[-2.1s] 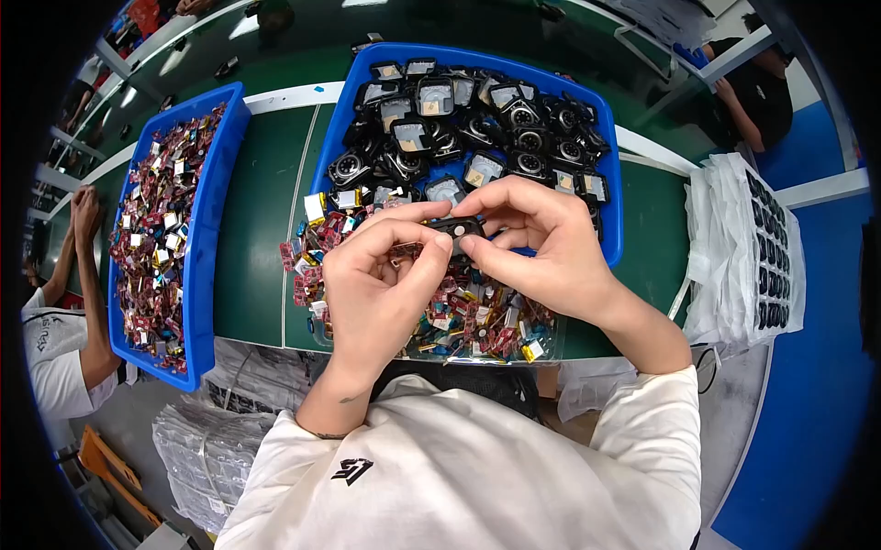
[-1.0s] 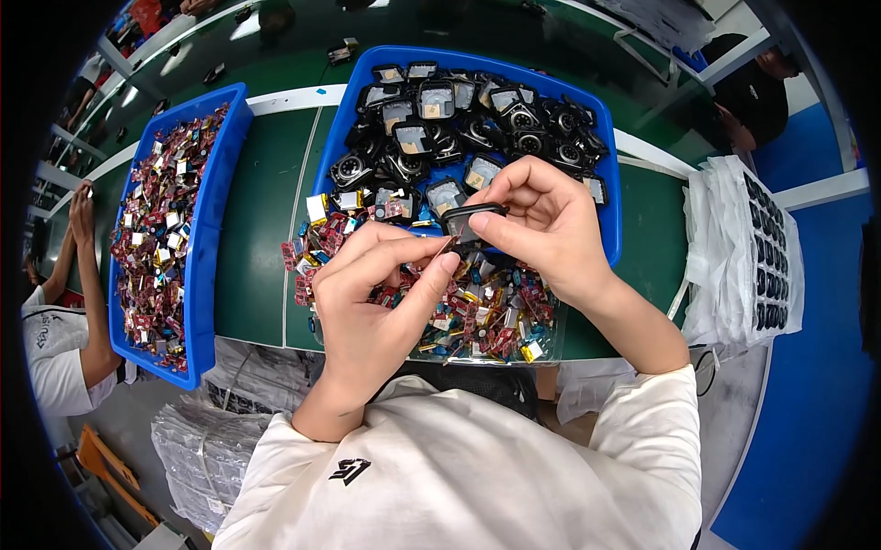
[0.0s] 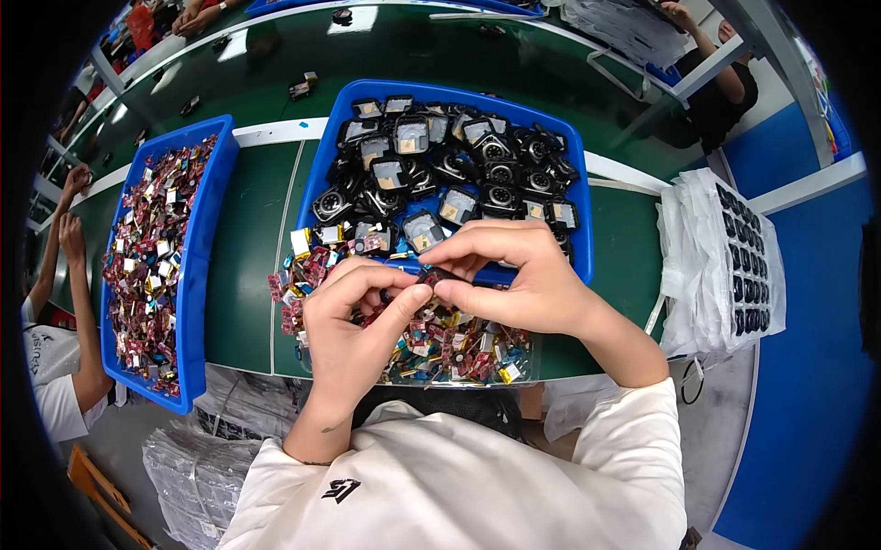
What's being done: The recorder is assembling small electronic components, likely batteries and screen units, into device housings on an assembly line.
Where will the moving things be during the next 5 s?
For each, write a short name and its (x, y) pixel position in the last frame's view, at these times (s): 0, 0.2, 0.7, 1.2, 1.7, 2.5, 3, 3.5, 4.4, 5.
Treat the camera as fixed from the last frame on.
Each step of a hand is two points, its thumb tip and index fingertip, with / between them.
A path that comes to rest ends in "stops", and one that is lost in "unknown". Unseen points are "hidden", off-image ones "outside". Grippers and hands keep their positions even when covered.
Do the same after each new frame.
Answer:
black watch housing: (445, 276) (489, 200) (627, 152) (572, 143) stops
red circuit board with battery: (429, 279) (484, 208) (622, 147) (572, 139) stops
red circuit board with battery: hidden hidden hidden hidden (442, 333) (413, 327) (419, 311) (410, 319) (423, 358) (375, 320)
left hand: (424, 291)/(413, 279) (405, 294)/(403, 271) (357, 297)/(353, 292) (429, 320)/(451, 303) (434, 339)/(433, 330) (418, 332)/(400, 319) (404, 323)/(403, 304) (401, 333)/(396, 321) (418, 352)/(415, 342) (386, 333)/(379, 327)
right hand: (450, 291)/(437, 262) (506, 192)/(503, 175) (626, 144)/(632, 149) (612, 118)/(611, 111) (496, 323)/(486, 286) (445, 326)/(441, 312) (432, 311)/(439, 299) (440, 311)/(442, 303) (438, 301)/(448, 298) (436, 242)/(440, 210)

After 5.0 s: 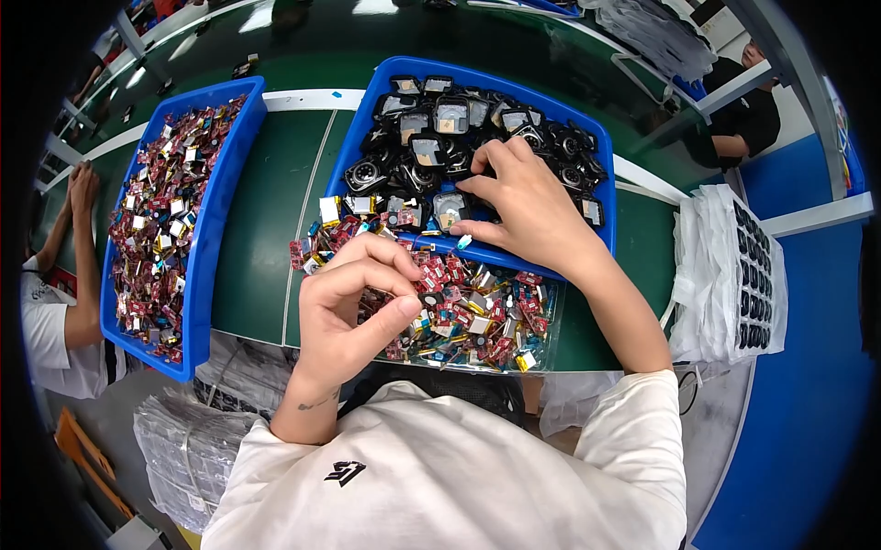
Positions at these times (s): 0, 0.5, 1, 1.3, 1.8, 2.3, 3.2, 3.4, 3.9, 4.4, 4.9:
black watch housing: (450, 210) (468, 227) (464, 227) (463, 227) (460, 227) (485, 225) (475, 234) (487, 260) (629, 148) (627, 141) (627, 141)
red circuit board with battery: (409, 294) (407, 266) (415, 240) (414, 234) (413, 239) (454, 233) (456, 239) (470, 266) (628, 144) stops
left hand: (418, 308)/(412, 301) (436, 272)/(433, 262) (435, 234)/(432, 230) (440, 231)/(439, 224) (439, 232)/(435, 228) (431, 247)/(427, 232) (444, 259)/(430, 250) (454, 276)/(443, 263) (443, 288)/(438, 265) (451, 281)/(446, 263) (453, 277)/(450, 272)
right hand: (467, 224)/(475, 192) (466, 229)/(448, 193) (456, 244)/(433, 210) (456, 237)/(434, 205) (460, 232)/(436, 207) (475, 219)/(461, 199) (475, 248)/(463, 220) (491, 265)/(471, 239) (635, 140)/(640, 140) (629, 115)/(626, 111) (486, 294)/(477, 258)

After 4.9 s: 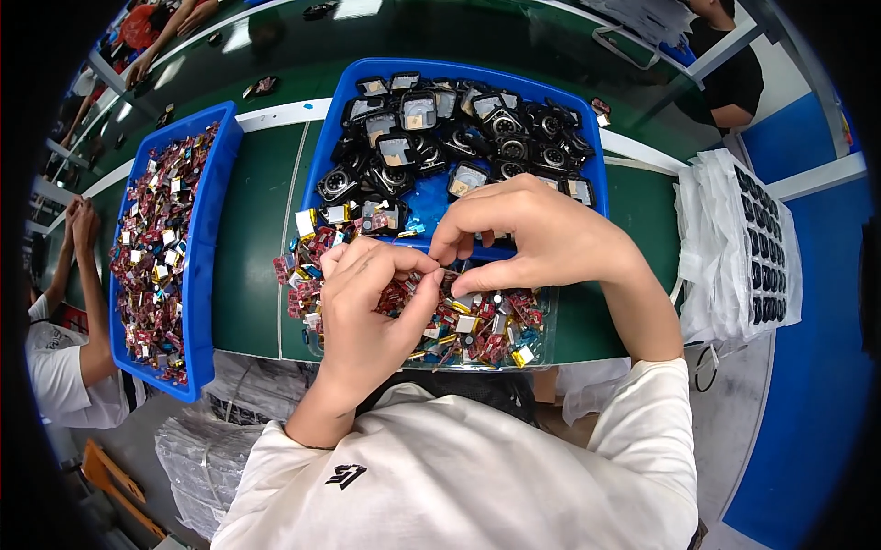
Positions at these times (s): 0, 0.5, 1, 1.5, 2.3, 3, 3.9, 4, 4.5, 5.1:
red circuit board with battery: (443, 271) (427, 263) (430, 258) (415, 259) (397, 275) (402, 277) (403, 284) (403, 286) (355, 278) (370, 279)
left hand: (433, 277)/(428, 272) (400, 266)/(394, 262) (428, 284)/(402, 268) (404, 277)/(391, 256) (417, 277)/(413, 261) (422, 282)/(413, 269) (416, 290)/(411, 282) (419, 292)/(415, 283) (363, 283)/(365, 285) (385, 289)/(381, 280)
right hand: (464, 292)/(451, 255) (457, 270)/(457, 250) (440, 236)/(455, 233) (437, 251)/(427, 243) (448, 252)/(441, 237) (438, 249)/(450, 256) (432, 256)/(436, 264) (432, 257)/(436, 265) (455, 255)/(454, 234) (485, 193)/(481, 169)

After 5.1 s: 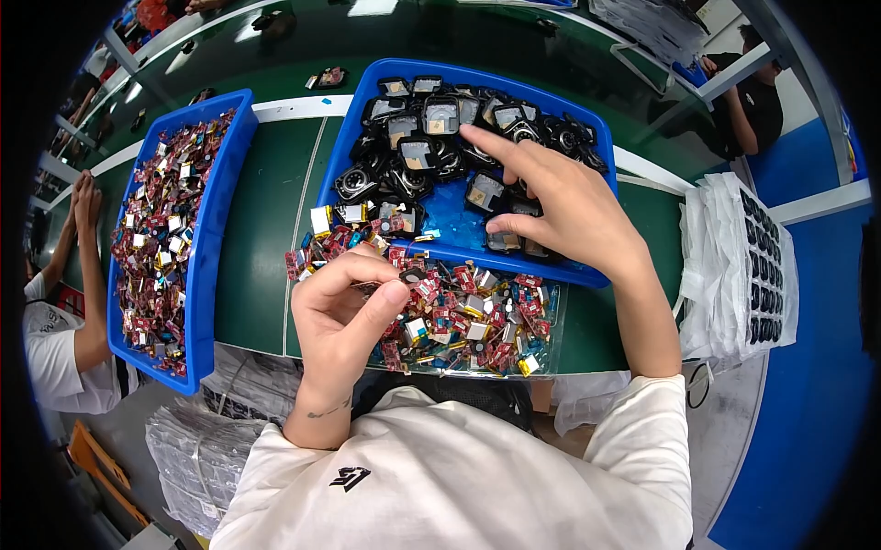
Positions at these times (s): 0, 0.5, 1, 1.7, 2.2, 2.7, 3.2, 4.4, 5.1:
black watch housing: (485, 192) (485, 196) (470, 242) (449, 254) (462, 241) (466, 246) (466, 255) (612, 128) (612, 128)
red circuit board with battery: (390, 282) (404, 291) (404, 282) (403, 274) (441, 255) (446, 270) (441, 263) (614, 132) (614, 132)
left hand: (404, 293)/(400, 284) (417, 296)/(413, 287) (439, 275)/(434, 268) (431, 262)/(431, 262) (444, 270)/(440, 249) (442, 279)/(436, 264) (437, 265)/(413, 253) (449, 284)/(447, 264) (442, 291)/(438, 285)
right hand: (504, 204)/(501, 179) (505, 204)/(478, 167) (475, 234)/(458, 209) (454, 260)/(451, 231) (470, 232)/(474, 219) (465, 247)/(463, 223) (466, 257)/(457, 236) (486, 287)/(501, 273) (496, 291)/(503, 280)

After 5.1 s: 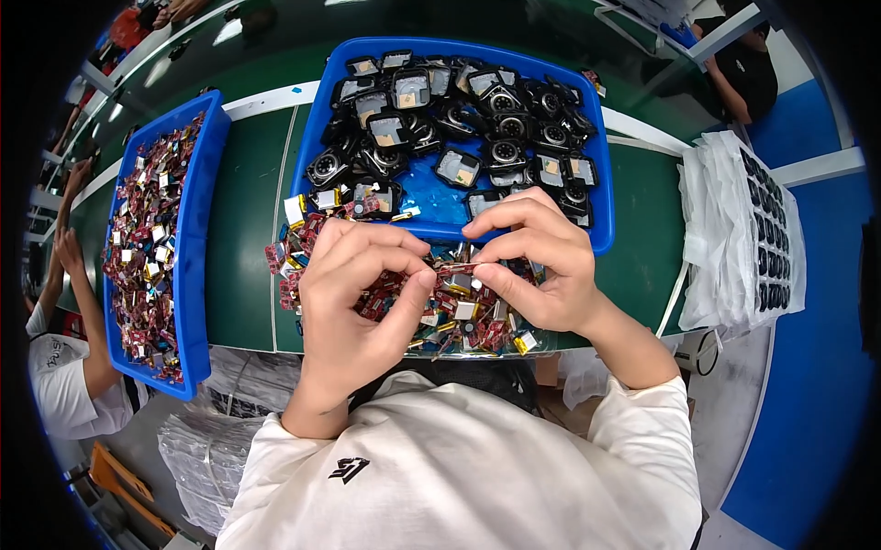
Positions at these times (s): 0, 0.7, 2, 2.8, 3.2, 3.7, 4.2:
black watch housing: hidden (527, 205) (527, 205) (527, 211) (493, 246) (495, 258) (490, 255)
red circuit board with battery: (456, 268) (481, 268) (477, 310) (432, 280) (449, 267) (458, 260) (457, 259)
left hand: (422, 271)/(416, 265) (449, 290)/(448, 276) (461, 310)/(459, 302) (440, 283)/(436, 279) (466, 266)/(464, 261) (472, 256)/(472, 253) (469, 257)/(470, 252)
right hand: (480, 266)/(488, 255) (475, 294)/(485, 268) (502, 317)/(499, 300) (525, 224)/(523, 201) (491, 259)/(472, 216) (482, 275)/(462, 233) (486, 261)/(462, 228)

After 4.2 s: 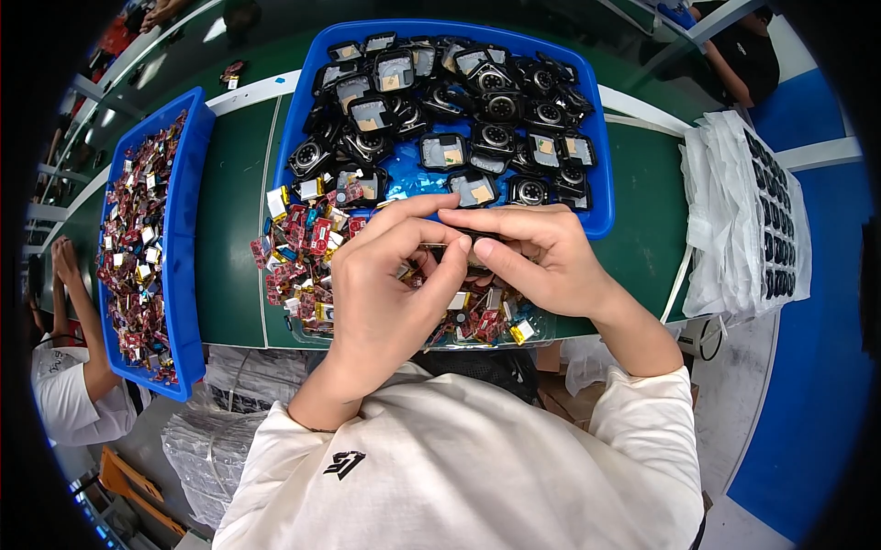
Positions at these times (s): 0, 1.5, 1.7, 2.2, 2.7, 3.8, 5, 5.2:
black watch housing: (476, 242) (516, 233) (512, 237) (515, 205) (627, 70) (591, 48) stops
red circuit board with battery: (435, 247) (495, 251) (496, 253) (497, 217) (620, 65) (585, 49) stops
red circuit board with battery: hidden hidden hidden hidden hidden (445, 260) (466, 274) (465, 276)
left hand: (457, 244)/(458, 238) (473, 276)/(470, 269) (470, 273)/(466, 262) (446, 261)/(432, 232) (418, 282)/(413, 277) (432, 271)/(424, 264) (434, 282)/(426, 276) (448, 292)/(435, 269)
right hand: (475, 247)/(449, 214) (504, 237)/(492, 215) (498, 247)/(488, 221) (505, 209)/(503, 185) (636, 67)/(639, 76) (468, 270)/(449, 247) (483, 278)/(488, 266) (481, 278)/(482, 268)

